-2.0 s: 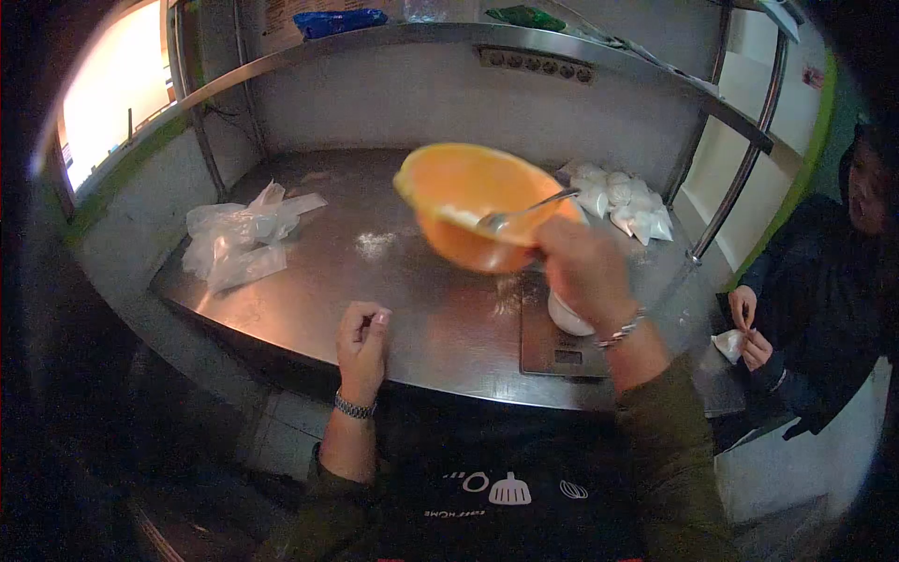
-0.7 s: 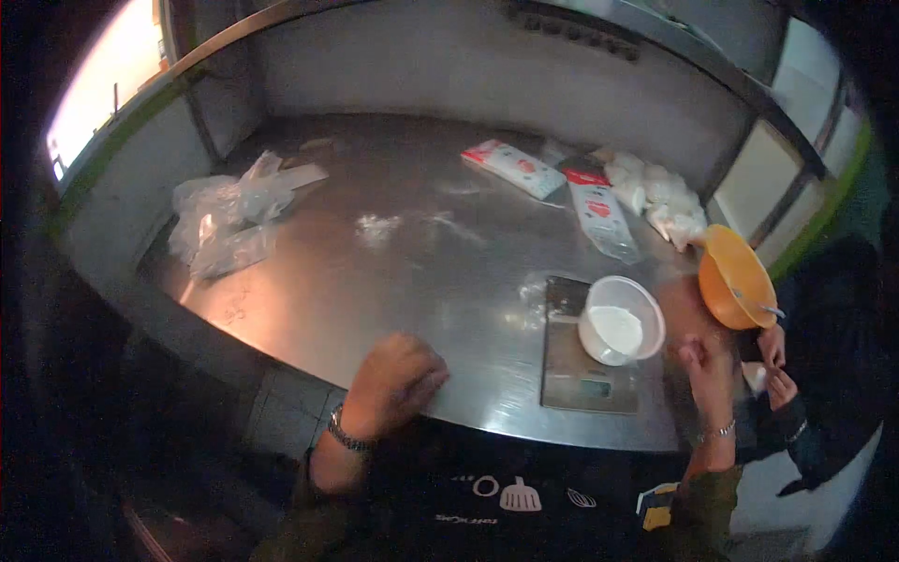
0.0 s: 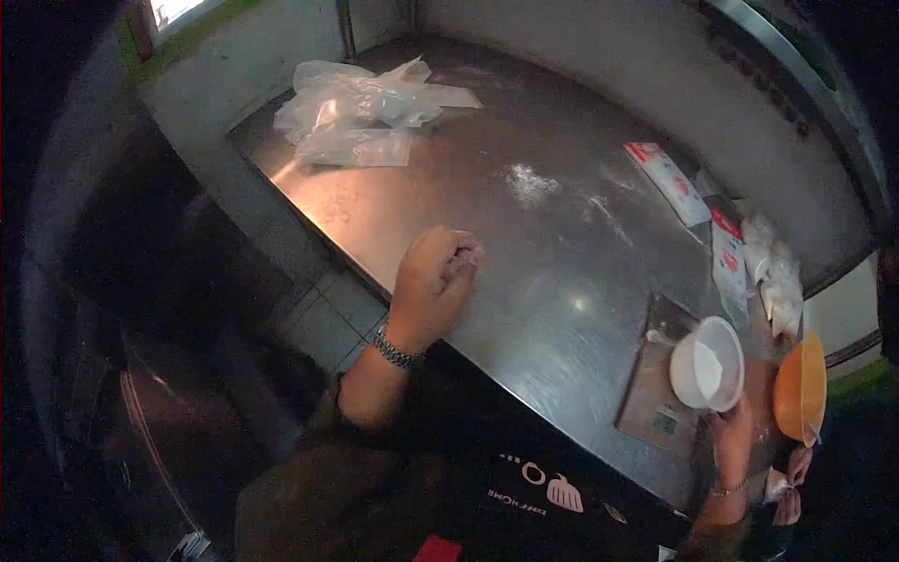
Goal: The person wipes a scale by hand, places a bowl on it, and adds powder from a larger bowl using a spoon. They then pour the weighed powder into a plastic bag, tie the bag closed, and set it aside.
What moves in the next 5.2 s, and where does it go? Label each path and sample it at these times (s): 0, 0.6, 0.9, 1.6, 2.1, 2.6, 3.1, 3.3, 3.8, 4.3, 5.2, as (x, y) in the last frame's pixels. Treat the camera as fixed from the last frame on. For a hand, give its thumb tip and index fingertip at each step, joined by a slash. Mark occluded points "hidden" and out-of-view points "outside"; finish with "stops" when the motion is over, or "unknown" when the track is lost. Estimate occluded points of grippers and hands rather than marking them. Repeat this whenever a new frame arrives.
steel digital kitchen scale: (669, 377) (528, 299) (511, 261) stops
small clear plastic bowl of powder: (707, 365) (571, 250) (539, 225) (481, 113) (446, 108) (441, 108) (424, 118) (421, 117) (425, 115) (439, 115) (531, 217)
left hand: (474, 254)/(470, 243) (480, 262)/(468, 243) (470, 243)/(452, 218) (428, 131)/(429, 117) (393, 131)/(391, 120) (390, 132)/(389, 121) (371, 126)/(364, 118) (369, 127)/(359, 116) (373, 127)/(368, 121) (390, 132)/(391, 118) (433, 255)/(441, 261)
right hand: (709, 410)/(722, 381) (598, 321)/(603, 275) (630, 328)/(619, 289) (724, 390)/(726, 384) (724, 388)/(723, 385) (718, 398)/(718, 388) (704, 428)/(706, 411) (707, 419)/(707, 410) (702, 418)/(706, 405) (701, 423)/(704, 404) (714, 399)/(705, 386)

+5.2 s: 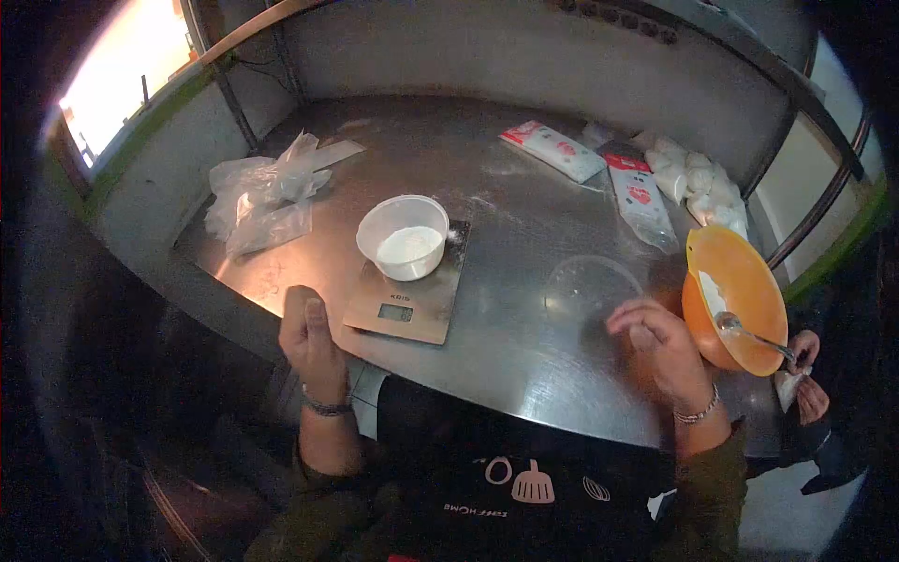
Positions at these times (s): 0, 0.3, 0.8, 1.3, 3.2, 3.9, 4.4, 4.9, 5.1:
left hand: (309, 296)/(328, 299) (521, 319)/(522, 280) (578, 262)/(576, 230) (630, 298)/(619, 233) (598, 344)/(627, 293) (510, 210)/(497, 181) (383, 116)/(382, 101) (184, 101)/(191, 99) (439, 170)/(438, 164)
right hand: (626, 329)/(616, 320) (629, 275)/(604, 239) (613, 258)/(582, 223) (615, 234)/(580, 220) (554, 275)/(483, 283) (478, 340)/(506, 263) (234, 484)/(225, 468) (328, 414)/(318, 403) (449, 140)/(455, 134)

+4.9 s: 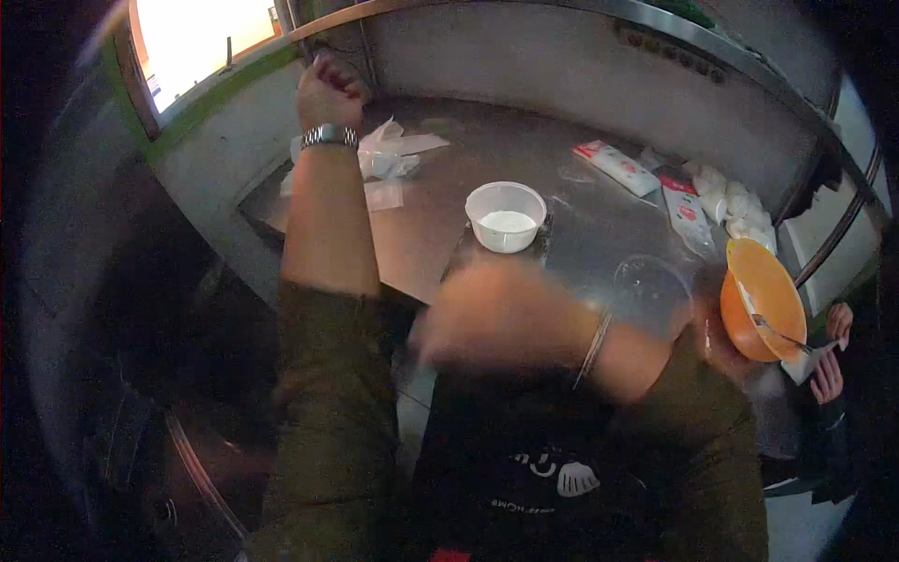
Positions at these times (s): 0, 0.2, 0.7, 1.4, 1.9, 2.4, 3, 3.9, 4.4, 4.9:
small clear plastic bowl of powder: (504, 216) (504, 216) (504, 216) (504, 216) (504, 216) (504, 216) (504, 216) (498, 198) (460, 125) (439, 155)
left hand: (317, 54)/(327, 54) (602, 144)/(588, 144) (687, 227)/(658, 214) (469, 215)/(472, 215) (551, 451)/(576, 449) (494, 374)/(494, 358) (397, 296)/(414, 286) (479, 226)/(454, 209) (442, 127)/(416, 127) (372, 149)/(368, 150)
right hand: (453, 338)/(441, 330) (554, 140)/(557, 137) (593, 151)/(599, 149) (670, 203)/(674, 206) (608, 454)/(583, 434) (637, 435)/(649, 418) (720, 455)/(697, 426) (679, 342)/(673, 324) (684, 325)/(681, 318) (690, 309)/(689, 311)

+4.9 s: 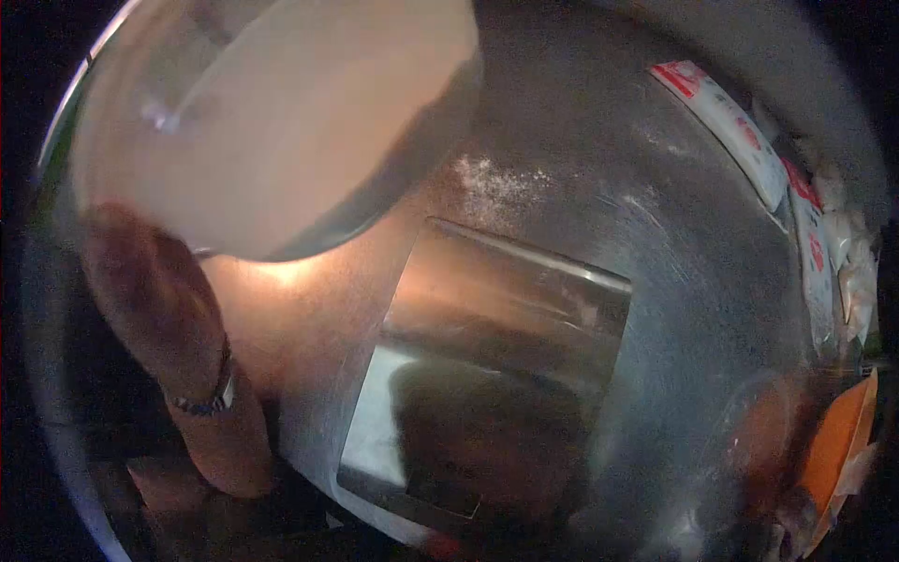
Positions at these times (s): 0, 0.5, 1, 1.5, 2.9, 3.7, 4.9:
steel digital kitchen scale: (486, 382) (486, 382) (486, 382) (478, 380) (543, 484) (578, 542) (563, 509)
small clear plastic bowl of powder: (288, 119) (495, 422) outside hidden hidden hidden hidden
left hand: (95, 230)/(131, 188) (352, 393)/(314, 267) (645, 528)/(651, 475) (557, 504)/(559, 448) outside unknown
right hand: (771, 512)/(770, 498) (777, 532)/(776, 517) (752, 544)/(758, 535) outside unknown

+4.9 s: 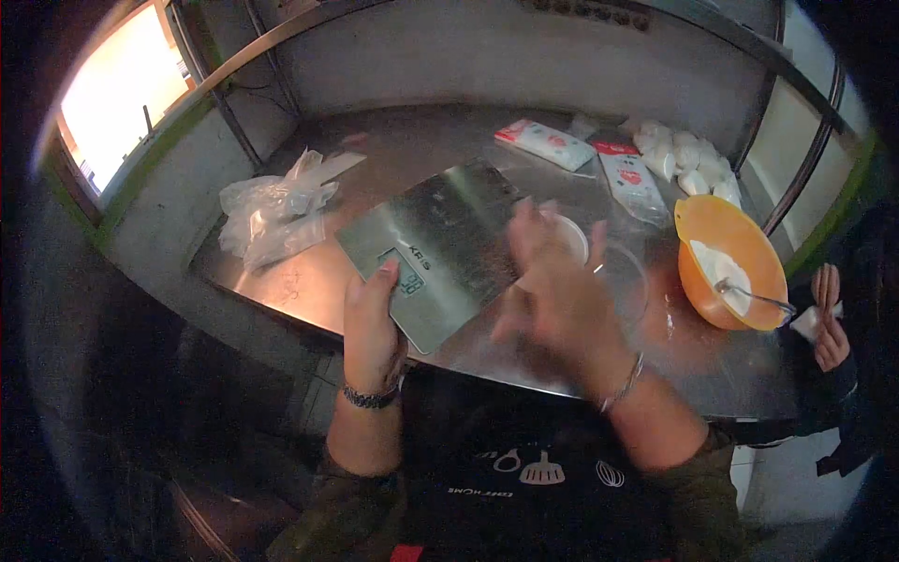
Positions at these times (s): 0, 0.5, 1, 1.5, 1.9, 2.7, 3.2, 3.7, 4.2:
steel digital kitchen scale: (440, 253) (465, 272) (468, 272) (468, 265) (454, 263) (413, 288) (555, 282) (556, 268) hidden
small clear plastic bowl of powder: (562, 244) (562, 244) (562, 244) (562, 244) (562, 244) (547, 247) (557, 226) (590, 229) (590, 229)
left hand: (389, 255)/(401, 233) (412, 273)/(424, 250) (412, 282)/(424, 262) (417, 298)/(407, 259) (388, 286)/(394, 252) (394, 309)/(397, 290) (541, 298)/(546, 289) (525, 313)/(558, 313) (251, 395)/(257, 384)
right hand: (497, 295)/(549, 210) (485, 309)/(512, 204) (482, 232)/(491, 162) (445, 294)/(439, 212) (440, 291)/(430, 211) (574, 275)/(593, 256) (576, 256)/(597, 241) (528, 248)/(534, 224) (410, 206)/(427, 170)

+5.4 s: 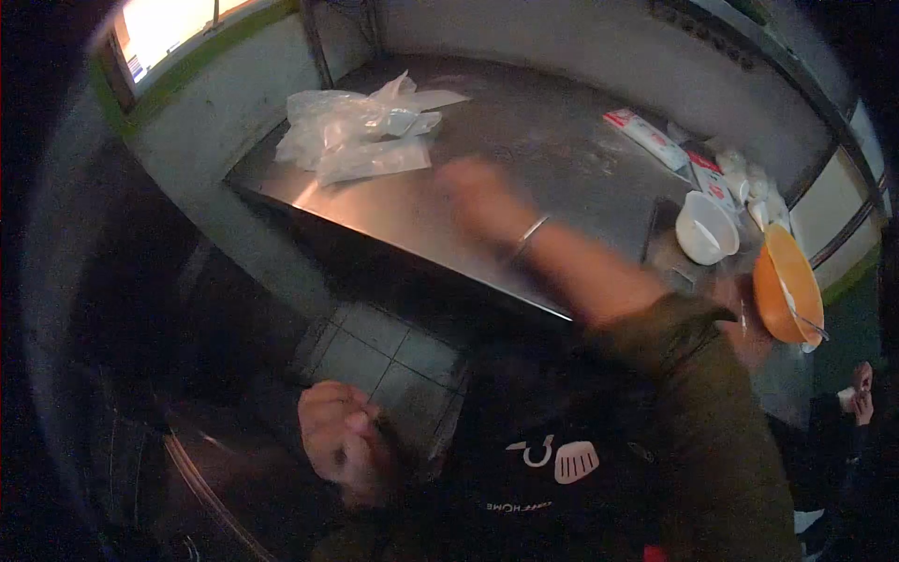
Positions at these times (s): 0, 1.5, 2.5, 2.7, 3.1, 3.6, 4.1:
left hand: (368, 432)/(366, 417) (414, 378)/(377, 318) (418, 318)/(424, 264) (570, 265)/(566, 246) (645, 174)/(638, 160) (551, 122)/(526, 108) (346, 270)/(329, 261)
right hand: (459, 206)/(450, 186) (408, 303)/(386, 307) (507, 373)/(489, 359) (587, 426)/(565, 414) (714, 339)/(706, 320) (699, 363)/(692, 344) (691, 362)/(683, 346)

